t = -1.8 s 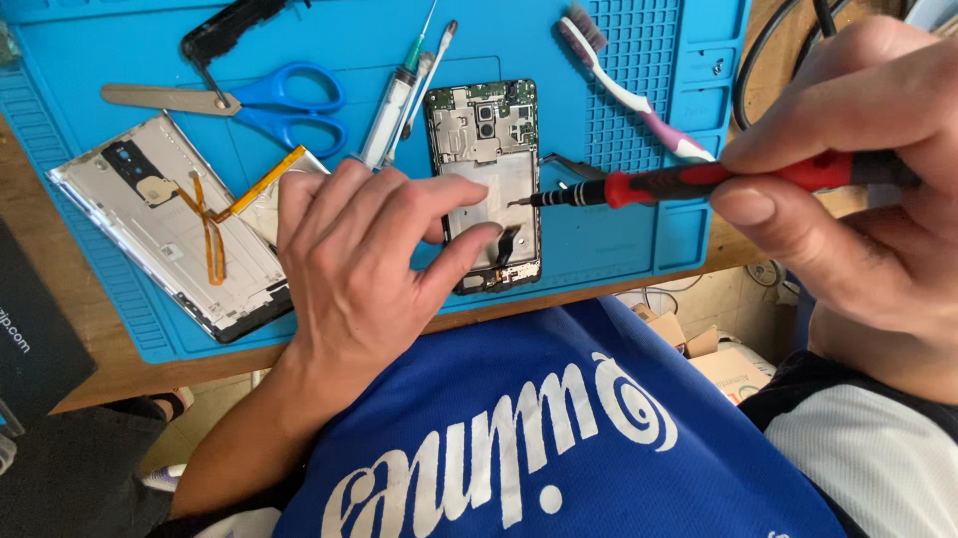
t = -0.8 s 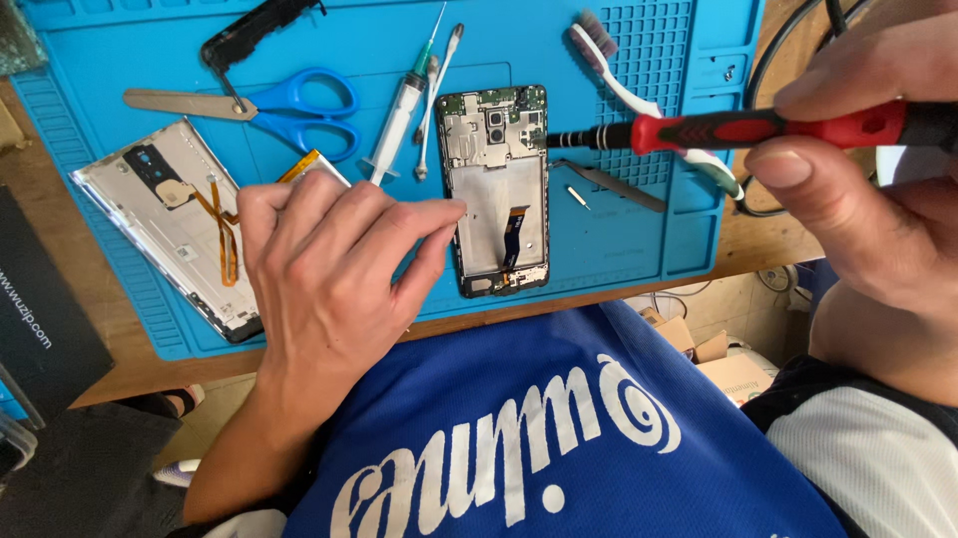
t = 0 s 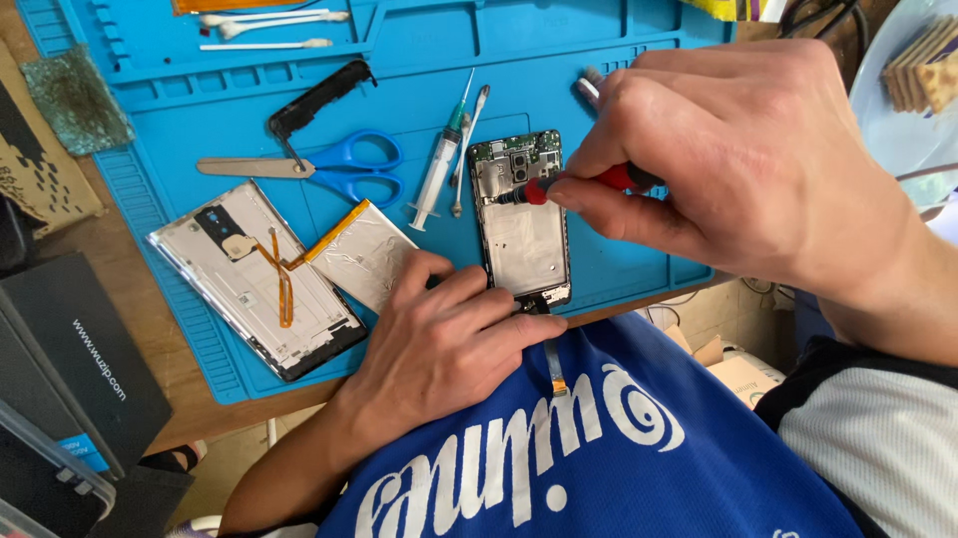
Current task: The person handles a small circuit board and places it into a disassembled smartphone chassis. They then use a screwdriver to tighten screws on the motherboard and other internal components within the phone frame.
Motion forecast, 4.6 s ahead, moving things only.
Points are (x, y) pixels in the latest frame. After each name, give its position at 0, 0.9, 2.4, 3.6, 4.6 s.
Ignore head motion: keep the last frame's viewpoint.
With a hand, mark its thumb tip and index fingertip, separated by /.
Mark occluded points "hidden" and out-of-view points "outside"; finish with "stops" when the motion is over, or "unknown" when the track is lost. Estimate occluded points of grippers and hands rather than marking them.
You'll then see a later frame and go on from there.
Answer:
red and black screwdriver: (599, 179) hidden (579, 214) (616, 188) (582, 208)
left hand: (521, 309)/(559, 323) (524, 310)/(554, 321) (523, 305)/(561, 307) (501, 274)/(527, 295) (502, 281)/(530, 291)
right hand: (550, 183)/(600, 168) (480, 244)/(572, 214) (525, 252)/(618, 177) (590, 199)/(617, 173) (573, 201)/(600, 193)

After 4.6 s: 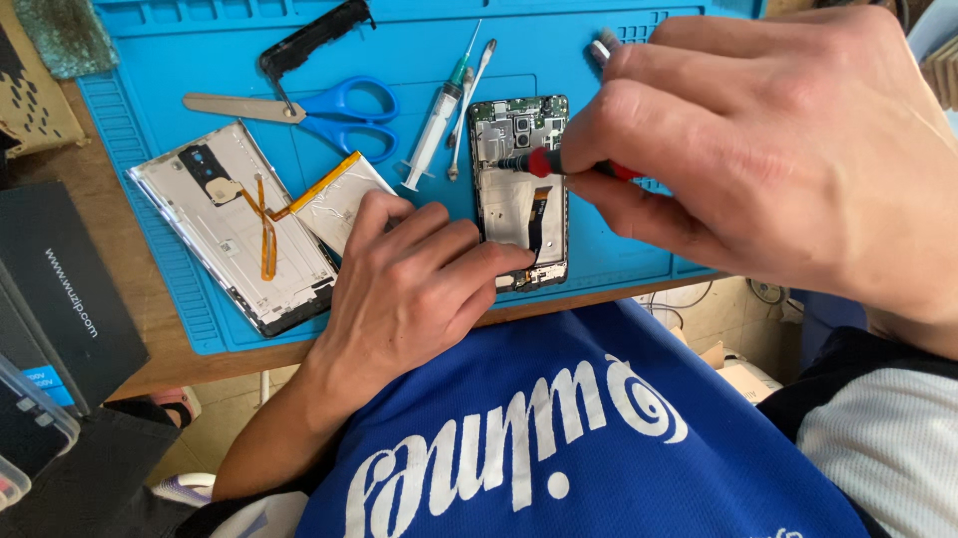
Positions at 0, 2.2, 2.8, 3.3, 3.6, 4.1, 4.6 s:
red and black screwdriver: (576, 163) hidden hidden (710, 155) (740, 147) (756, 124) (749, 120)
left hand: (490, 244)/(519, 257) (482, 229)/(518, 246) (488, 234)/(519, 249) (477, 162)/(466, 180) (425, 127)/(455, 183) (451, 127)/(473, 183) (464, 141)/(469, 163)

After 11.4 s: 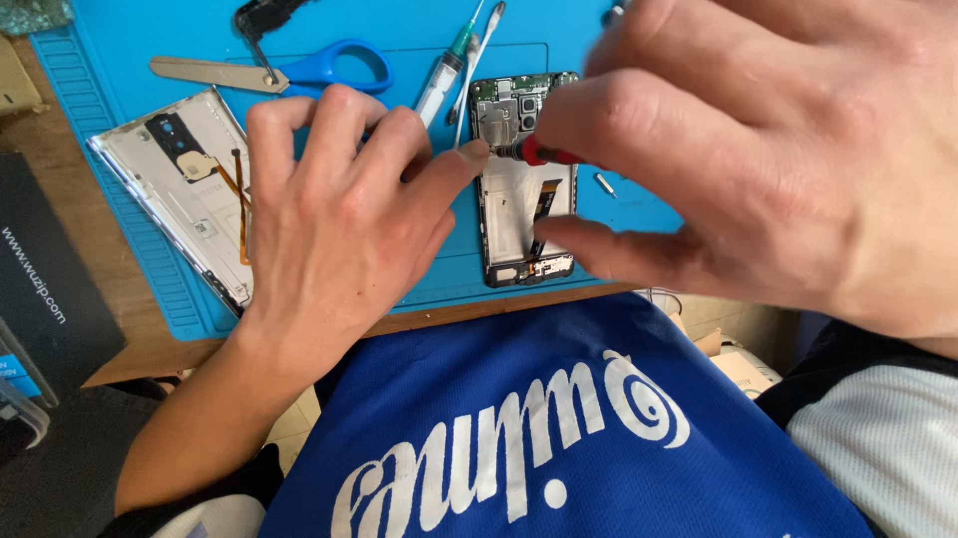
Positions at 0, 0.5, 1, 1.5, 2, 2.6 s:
red and black screwdriver: hidden hidden (719, 87) (832, 124) (766, 70) (766, 70)
left hand: (428, 129)/(478, 142) (406, 140)/(479, 148) (438, 122)/(446, 174) (452, 99)/(462, 166) (441, 102)/(445, 185) (495, 101)/(485, 163)

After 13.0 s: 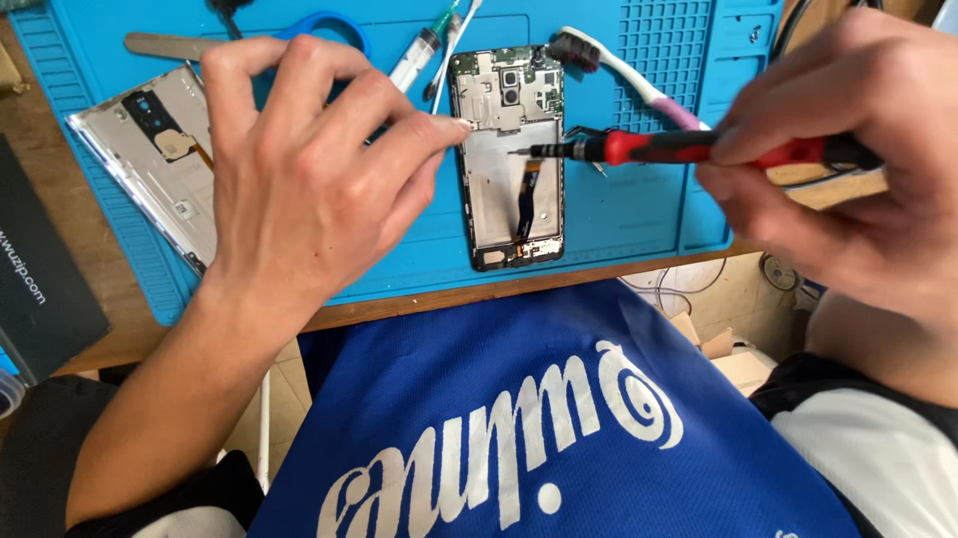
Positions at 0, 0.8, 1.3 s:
red and black screwdriver: (689, 146) (553, 161) (549, 158)
left hand: (430, 101)/(443, 131) (465, 104)/(451, 146) (491, 59)/(493, 110)
right hand: (706, 173)/(731, 170) (557, 143)/(510, 115) (555, 128)/(540, 117)

